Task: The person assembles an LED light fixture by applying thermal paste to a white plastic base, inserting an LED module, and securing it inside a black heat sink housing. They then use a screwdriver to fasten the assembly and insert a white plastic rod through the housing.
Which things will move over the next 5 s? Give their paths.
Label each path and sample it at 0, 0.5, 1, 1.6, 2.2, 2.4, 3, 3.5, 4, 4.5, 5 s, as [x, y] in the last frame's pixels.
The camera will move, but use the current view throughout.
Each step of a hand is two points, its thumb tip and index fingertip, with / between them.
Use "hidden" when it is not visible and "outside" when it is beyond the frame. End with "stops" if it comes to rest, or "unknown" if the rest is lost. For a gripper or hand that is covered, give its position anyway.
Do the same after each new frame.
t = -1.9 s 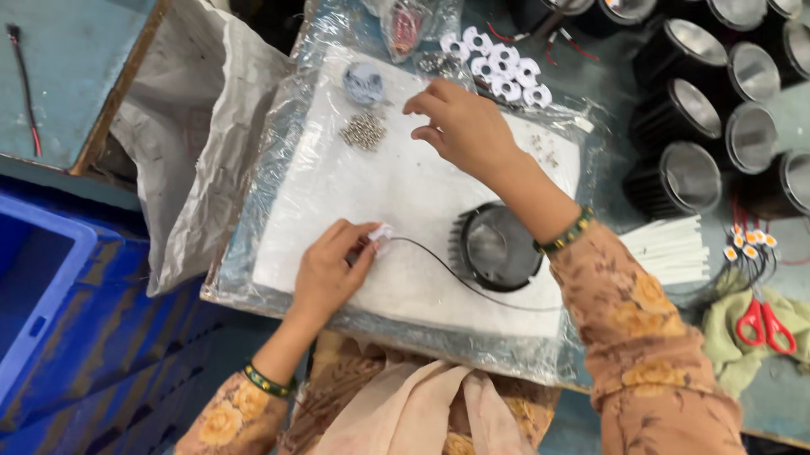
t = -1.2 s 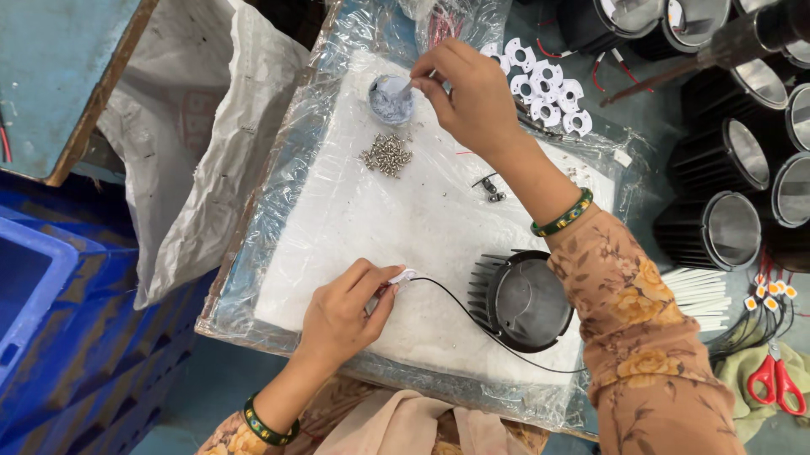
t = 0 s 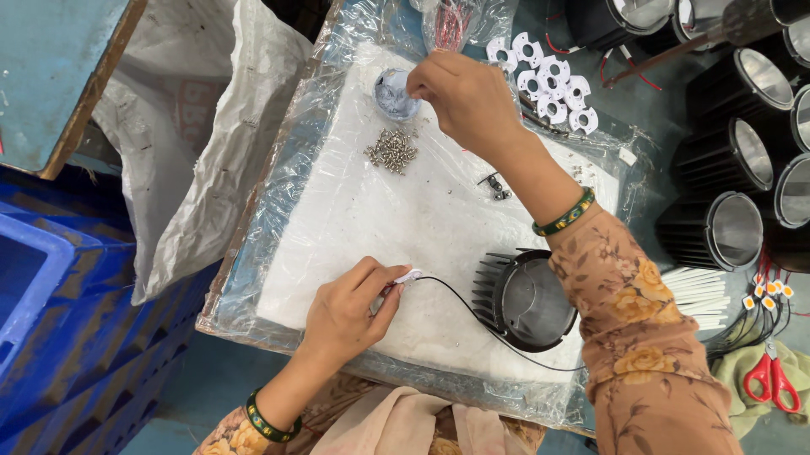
white LED holder with chip and wires: [409, 276] [411, 274] [408, 268] [399, 240] [479, 357] [491, 358] [485, 350] [481, 352] [492, 357] [489, 353] [499, 354]
small flat paste spatula: [416, 91] [418, 92] [415, 83] [489, 117] [505, 370] [519, 373] [491, 377] [500, 363] [507, 369] [510, 364] [498, 357]
left hand: [397, 286]/[405, 270] [400, 285]/[408, 269] [398, 278]/[405, 262] [387, 252]/[392, 233] [476, 360]/[480, 342] [490, 362]/[493, 341] [482, 349]/[487, 329] [481, 357]/[476, 337] [487, 360]/[497, 331] [488, 353]/[497, 332] [484, 354]/[505, 329]
right hand: [419, 90]/[416, 87] [431, 76]/[435, 72] [434, 76]/[433, 73] [526, 102]/[520, 100] [532, 375]/[537, 367] [539, 380]/[542, 373] [510, 386]/[510, 378] [521, 372]/[516, 361] [526, 378]/[521, 367] [528, 375]/[525, 364] [519, 367]/[524, 360]

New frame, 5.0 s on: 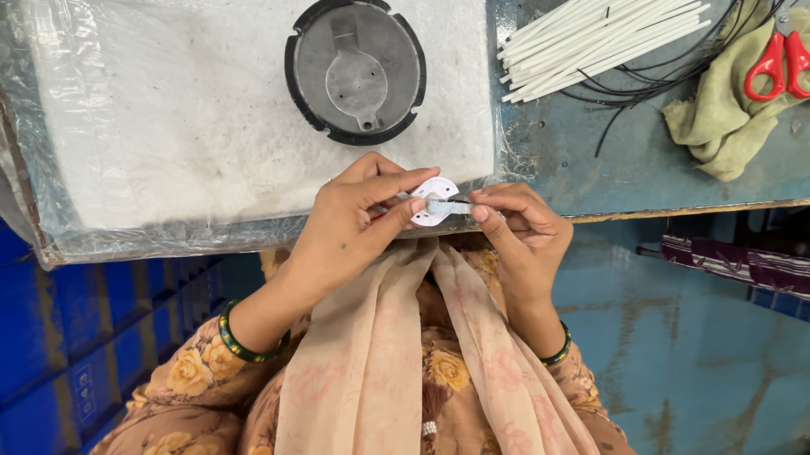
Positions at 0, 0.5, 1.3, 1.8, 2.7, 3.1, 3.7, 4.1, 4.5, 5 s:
white LED holder with chip and wires: [434, 201] [436, 204] [435, 201] [434, 199] [424, 198] [423, 198] [415, 193] [413, 191] [414, 191] [406, 189]
small flat paste spatula: [452, 207] [458, 204] [463, 204] [462, 200] [449, 205] [454, 201] [442, 198] [440, 202] [459, 187] [459, 164]
left hand: [417, 207]/[434, 171] [419, 209]/[441, 174] [415, 208]/[435, 168] [414, 205]/[433, 165] [404, 202]/[425, 165] [403, 205]/[424, 165] [396, 198]/[414, 158] [397, 196]/[412, 156] [398, 195]/[413, 156] [388, 193]/[403, 160]
right hand: [478, 208]/[481, 198] [478, 205]/[486, 198] [490, 208]/[496, 196] [487, 201]/[493, 190] [473, 207]/[480, 197] [480, 203]/[488, 193] [470, 208]/[468, 195] [466, 213]/[466, 201] [483, 188]/[476, 181] [493, 161]/[482, 153]

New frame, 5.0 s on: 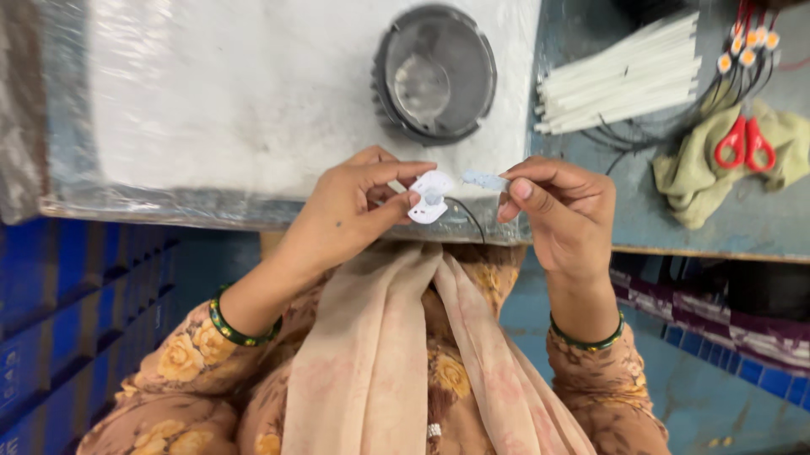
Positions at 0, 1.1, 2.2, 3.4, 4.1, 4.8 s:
white LED holder with chip and wires: [430, 196] [338, 163] [422, 153] [426, 165] [424, 160] [418, 86]
left hand: [413, 197]/[431, 168] [319, 167]/[335, 132] [399, 162]/[413, 123] [407, 170]/[420, 137] [404, 165]/[417, 138] [382, 109]/[397, 99]
right hand: [519, 183]/[509, 174] outside [451, 158]/[436, 154] [451, 171]/[438, 158] [451, 164]/[438, 153] [449, 61]/[424, 67]

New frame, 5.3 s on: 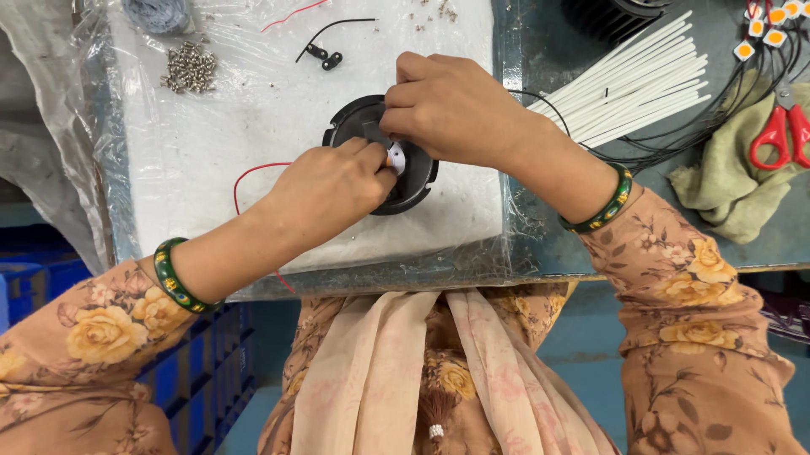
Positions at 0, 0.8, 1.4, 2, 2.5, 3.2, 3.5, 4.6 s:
white LED holder with chip and wires: [394, 157] [384, 163] [388, 187] [386, 197] [387, 198] [393, 202] stops
black round heat sink housing: [381, 154] [381, 154] [382, 186] [382, 196] stops
left hand: [365, 186]/[367, 185] [407, 237]/[385, 170] [365, 238]/[382, 205] [352, 243]/[382, 211] [363, 233]/[378, 213] [365, 242]/[387, 214] [356, 248]/[391, 217] [366, 245]/[387, 215]
right hand: [402, 137]/[399, 129] [481, 177]/[480, 168] [396, 239]/[424, 137] [390, 252]/[422, 150] [390, 254]/[424, 151] stops

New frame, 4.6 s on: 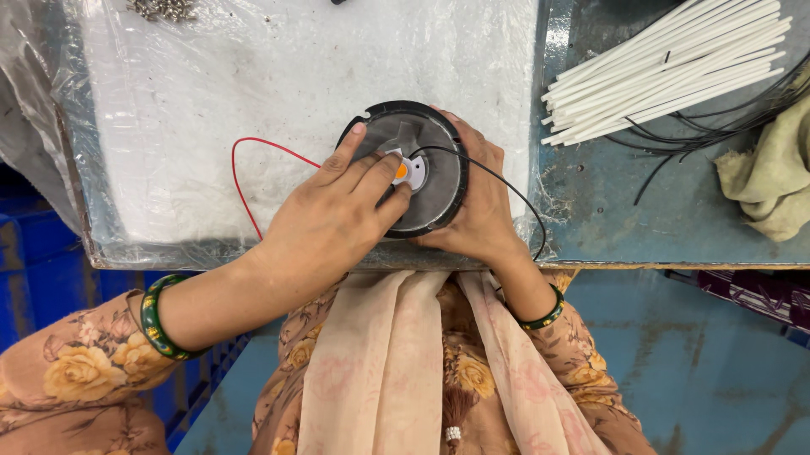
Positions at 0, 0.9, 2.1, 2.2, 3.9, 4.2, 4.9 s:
white LED holder with chip and wires: [405, 171] [407, 169] [413, 162] [413, 162] [424, 146] [419, 139] [418, 147]
left hand: [372, 215]/[397, 183] [366, 215]/[401, 183] [378, 205]/[404, 177] [387, 200]/[408, 174] [398, 178]/[413, 164] [389, 168]/[413, 150] [387, 179]/[411, 158]
right hand: [400, 226]/[449, 115] [424, 243]/[460, 156] outside outside outside unknown

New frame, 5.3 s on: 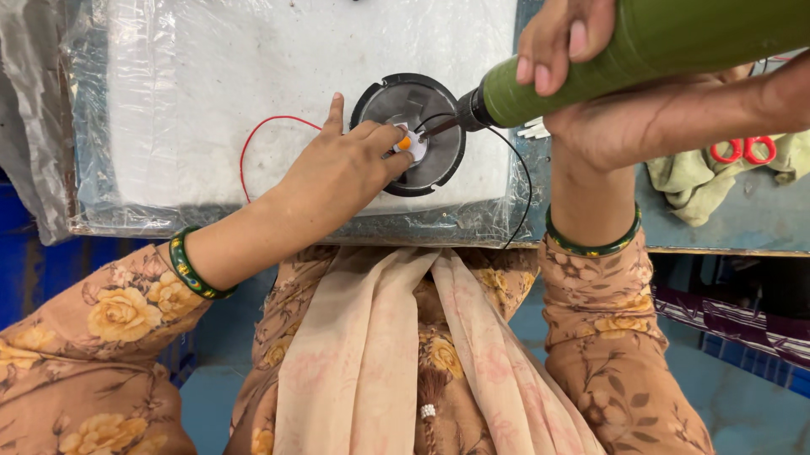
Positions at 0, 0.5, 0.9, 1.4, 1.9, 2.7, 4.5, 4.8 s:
white LED holder with chip and wires: [408, 144] [409, 145] [409, 145] [410, 146] [404, 139] [398, 140] [387, 135] [387, 135]
green electric screwdriver: [626, 53] [626, 58] [625, 59] [612, 55] [737, 39] [719, 86] [778, 156] [760, 138]
left hand: [377, 172]/[401, 152] [379, 171]/[403, 154] [379, 171]/[401, 155] [382, 175]/[405, 154] [367, 167]/[403, 146] [379, 208]/[371, 138] outside [374, 132]/[372, 118]
right hand: outside/[603, 42] outside/[607, 39] outside/[592, 32] outside/[572, 49] outside outside/[729, 40] outside/[778, 117] outside/[779, 58]

